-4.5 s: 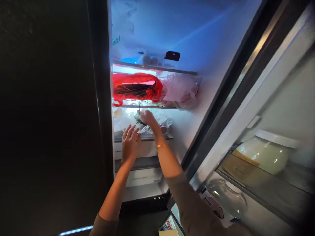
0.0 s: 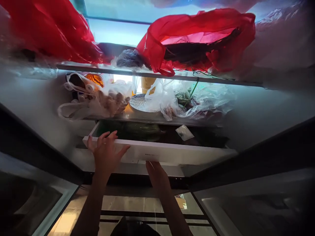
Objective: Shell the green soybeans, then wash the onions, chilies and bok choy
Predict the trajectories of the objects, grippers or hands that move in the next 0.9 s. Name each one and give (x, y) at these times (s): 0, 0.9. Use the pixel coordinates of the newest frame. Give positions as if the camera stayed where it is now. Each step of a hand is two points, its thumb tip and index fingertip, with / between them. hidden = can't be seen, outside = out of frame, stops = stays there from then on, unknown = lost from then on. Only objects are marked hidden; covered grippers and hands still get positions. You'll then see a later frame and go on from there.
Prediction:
white refrigerator drawer: (157, 152) (149, 156)
clear bag of bok choy: (133, 130) (127, 133)
left hand: (128, 145)/(118, 134) (129, 152)/(118, 144)
right hand: (147, 168)/(142, 163) (134, 135)/(129, 137)

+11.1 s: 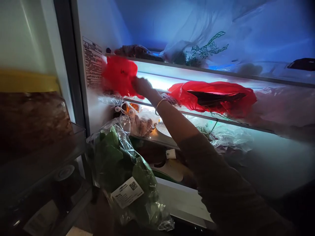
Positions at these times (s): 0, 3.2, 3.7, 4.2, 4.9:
clear bag of bok choy: hidden hidden (134, 139) (143, 149) (143, 149)
green bag of chilies: hidden (155, 153) (186, 146) (194, 152) (158, 153)

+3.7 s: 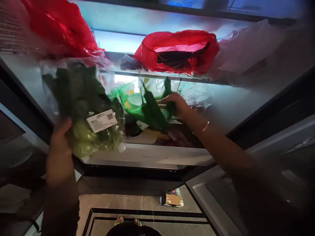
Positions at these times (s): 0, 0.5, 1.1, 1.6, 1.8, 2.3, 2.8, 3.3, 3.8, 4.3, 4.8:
clear bag of bok choy: (89, 111) (104, 121) stops
green bag of chilies: (150, 110) (155, 114) (119, 121) (115, 112) (137, 109) (158, 101) (163, 103) (171, 82) (174, 71) (168, 95) (209, 64)
left hand: (75, 112)/(83, 108) (126, 108)/(118, 86) (106, 84)/(104, 85) (59, 79)/(62, 91) (111, 113)/(107, 116) (167, 93)/(161, 74) (162, 80)/(157, 82) (165, 86)/(159, 85) (165, 58)/(159, 63) (170, 73)/(160, 88) (142, 105)/(138, 119)
right hand: (162, 99)/(167, 96) (168, 105)/(172, 103) (149, 140)/(145, 135) unknown

